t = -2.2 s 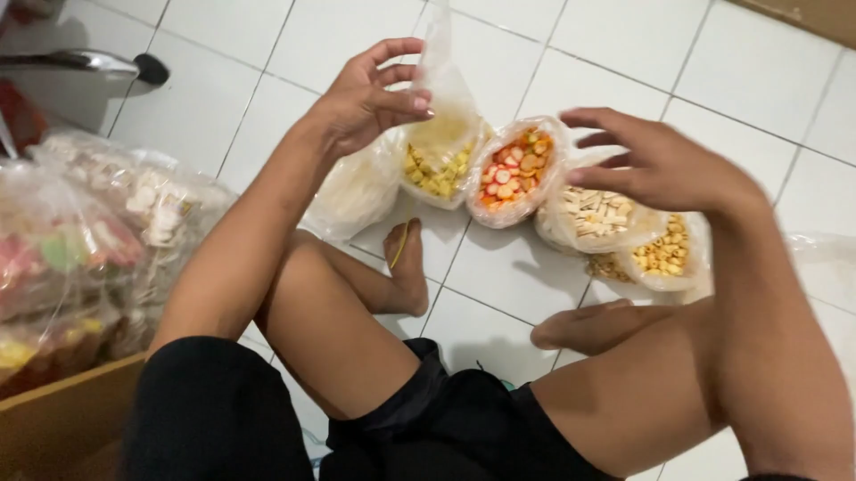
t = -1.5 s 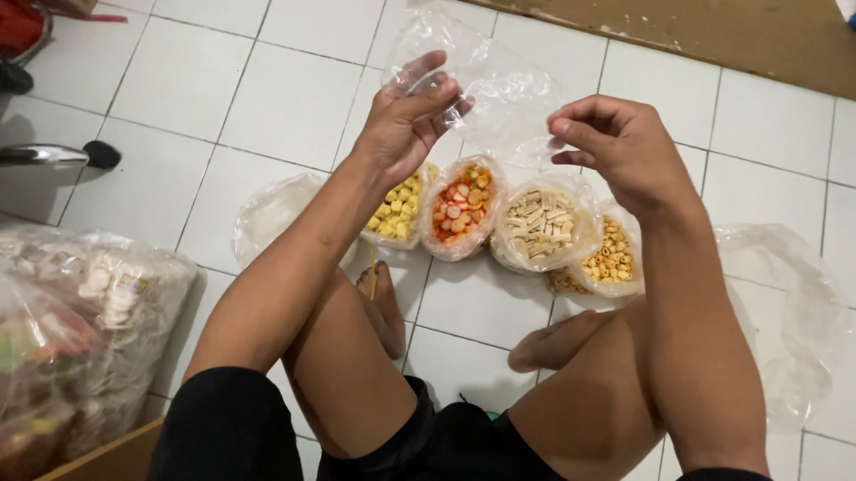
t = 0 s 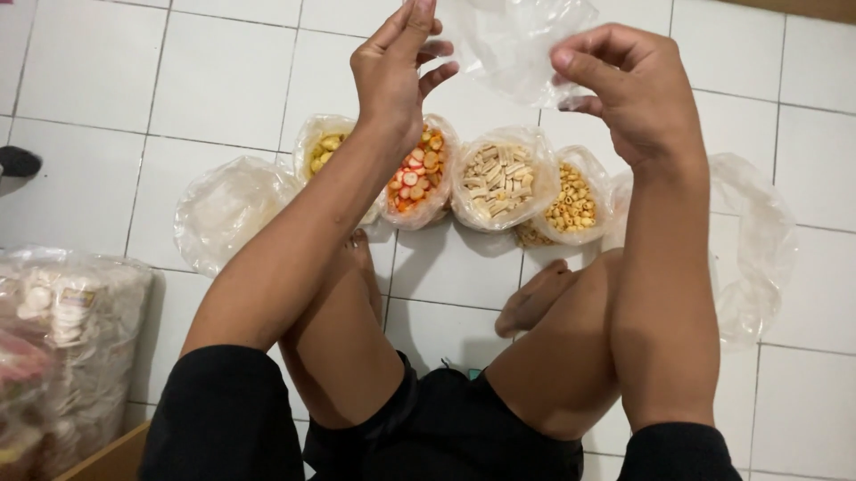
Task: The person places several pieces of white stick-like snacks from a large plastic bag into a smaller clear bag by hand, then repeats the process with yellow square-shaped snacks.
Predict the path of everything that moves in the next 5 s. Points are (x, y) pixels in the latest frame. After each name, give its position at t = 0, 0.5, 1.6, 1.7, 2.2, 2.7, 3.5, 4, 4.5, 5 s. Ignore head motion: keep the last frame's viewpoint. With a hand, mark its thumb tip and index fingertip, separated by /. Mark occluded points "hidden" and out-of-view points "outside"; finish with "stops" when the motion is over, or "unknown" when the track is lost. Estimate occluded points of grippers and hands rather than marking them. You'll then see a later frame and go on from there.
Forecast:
small clear plastic bag: (511, 43) (504, 59) (530, 56) (527, 56) (498, 67) (485, 68) (467, 69) (464, 72) (459, 74) (451, 74)
left hand: (429, 5)/outside (432, 54)/(437, 19) (523, 141)/outside (522, 135)/(504, 27) (494, 113)/(485, 54) (467, 92)/(441, 64) (464, 105)/(440, 45) (460, 107)/(437, 46) (458, 106)/(436, 46) (460, 101)/(434, 38)
right hand: (551, 56)/(561, 61) (545, 135)/(533, 56) (541, 125)/(534, 47) (534, 109)/(531, 41) (529, 83)/(536, 77) (545, 114)/(537, 107) (467, 188)/(467, 165) (468, 192)/(470, 168) (468, 188)/(467, 171) (491, 159)/(497, 141)

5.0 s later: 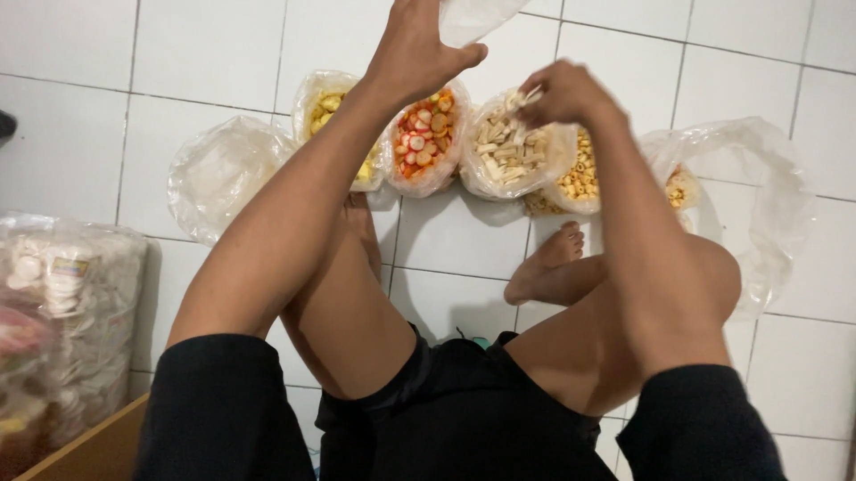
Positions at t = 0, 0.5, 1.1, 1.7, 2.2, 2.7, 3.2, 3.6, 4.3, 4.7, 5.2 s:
small clear plastic bag: (476, 16) (512, 12) (543, 31) (535, 22) (537, 30) (538, 31) (536, 26) (545, 38) (554, 38) (550, 38) (542, 24)
handful of white stick snacks: (527, 99) (643, 27) outside outside outside outside outside (623, 8) outside (605, 4) (507, 56)
left hand: (486, 48)/outside (503, 69)/outside (533, 99)/(520, 37) (523, 82)/(509, 20) (521, 90)/(509, 27) (524, 99)/(510, 37) (525, 93)/(509, 32) (533, 103)/(518, 43) (517, 128)/(534, 46) (508, 121)/(524, 28) (511, 107)/(531, 19)
right hand: (512, 117)/(518, 98) (624, 63)/(631, 34) outside (625, 2)/outside outside/(640, 19) outside outside (577, 17)/outside outside (609, 10)/(616, 0) (586, 8)/outside

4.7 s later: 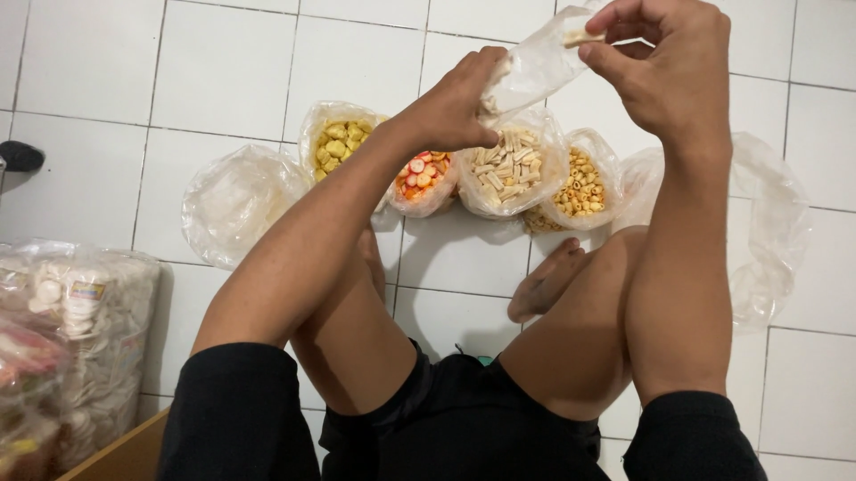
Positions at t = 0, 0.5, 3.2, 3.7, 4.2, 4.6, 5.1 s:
small clear plastic bag: (535, 69) (526, 58) (546, 28) (550, 28) (559, 32) (540, 37) (528, 47)
handful of white stick snacks: (580, 39) (495, 87) (506, 40) (501, 34) (526, 48) (501, 63) (499, 64)
left hand: (500, 145)/(510, 61) (501, 132)/(516, 53) (547, 55)/(508, 1) (548, 58)/(511, 3) (541, 78)/outside (520, 73)/(505, 6) (545, 67)/outside
right hand: (584, 44)/(590, 35) (561, 43)/(568, 25) outside unknown

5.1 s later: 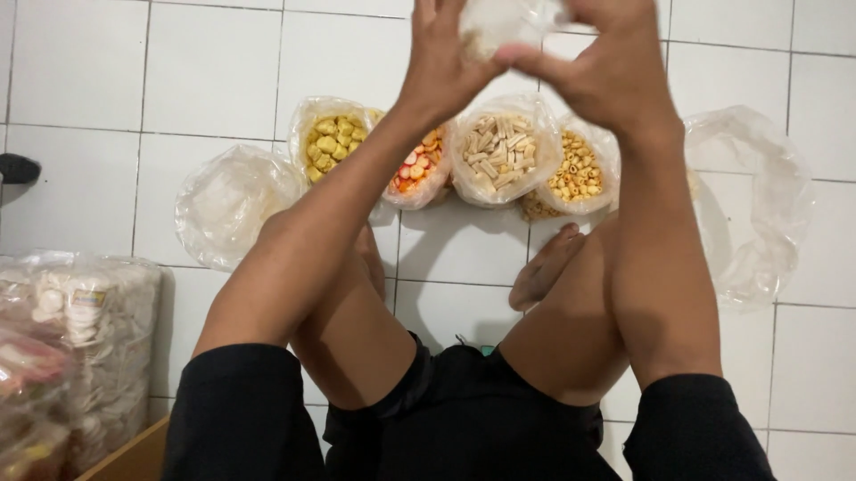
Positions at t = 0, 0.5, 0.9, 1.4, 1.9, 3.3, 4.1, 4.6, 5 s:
small clear plastic bag: (506, 27) (435, 26) outside outside outside (534, 47) (525, 50) (523, 70) (523, 60)
handful of white stick snacks: (477, 47) (451, 33) (430, 22) (425, 30) hidden hidden hidden hidden hidden
handful of white stick snacks: hidden hidden hidden hidden (526, 75) outside outside (572, 28) (595, 0)
left hand: (526, 47)/outside (462, 20)/outside (457, 22)/outside (450, 42)/outside (442, 42)/outside (487, 97)/(499, 31) (483, 103)/(489, 38) (491, 123)/(494, 64) (490, 123)/(487, 60)
right hand: (507, 44)/outside (523, 120)/(519, 106) (499, 143)/(507, 112) (501, 142)/(495, 132) (521, 90)/(515, 80) (564, 7)/outside (568, 2)/outside (543, 42)/(560, 39) (622, 19)/outside

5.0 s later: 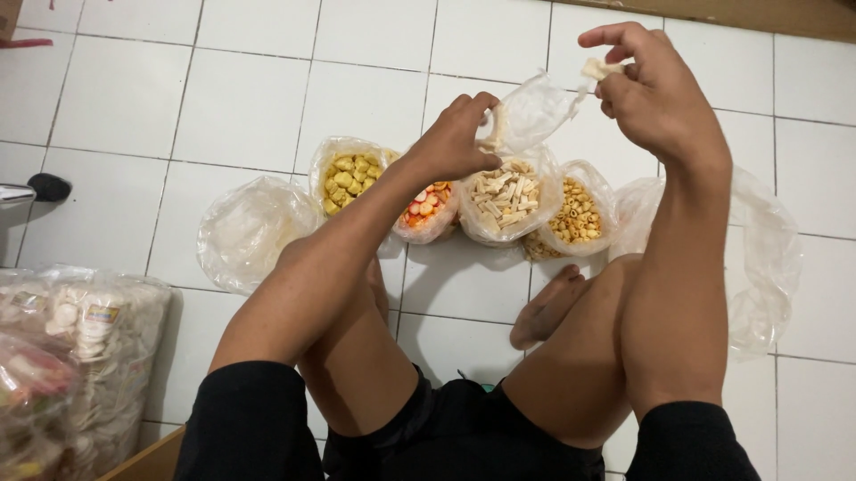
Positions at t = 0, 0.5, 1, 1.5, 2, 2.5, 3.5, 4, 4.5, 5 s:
small clear plastic bag: (532, 114) (532, 119) (532, 111) (526, 95) (521, 86) (520, 100) (558, 49) (564, 56) (467, 82) (474, 97)
handful of white stick snacks: (597, 69) (568, 90) (508, 124) (504, 113) (504, 107) hidden hidden hidden hidden hidden
left hand: (501, 166)/(499, 112) (499, 167)/(502, 115) (511, 166)/(507, 106) (525, 147)/(504, 111) (523, 122)/(514, 106) (515, 114)/(518, 81) (513, 138)/(485, 73) (521, 147)/(463, 28) (494, 96)/(464, 68) (492, 104)/(469, 71)
right hand: (620, 85)/(582, 49) (586, 97)/(580, 87) (556, 101)/(558, 109) (554, 81)/(554, 84) (555, 77)/(553, 74) (543, 82)/(544, 82) outside (603, 9)/outside (557, 72)/(553, 64) (493, 205)/(484, 185)

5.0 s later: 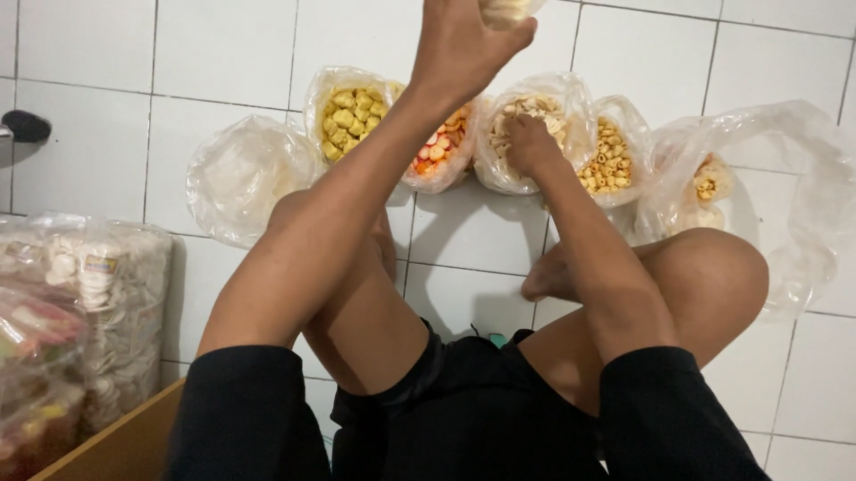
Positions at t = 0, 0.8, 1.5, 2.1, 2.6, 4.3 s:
small clear plastic bag: (511, 11) (510, 17) outside (597, 16) (593, 33) outside
handful of white stick snacks: hidden hidden (572, 78) outside outside hidden
left hand: (534, 21)/outside (531, 30)/outside (530, 27)/outside (545, 86)/(558, 7) (557, 102)/(563, 29) (531, 27)/outside
right hand: (517, 148)/(508, 124) (505, 156)/(510, 140) (568, 82)/(567, 70) outside outside unknown

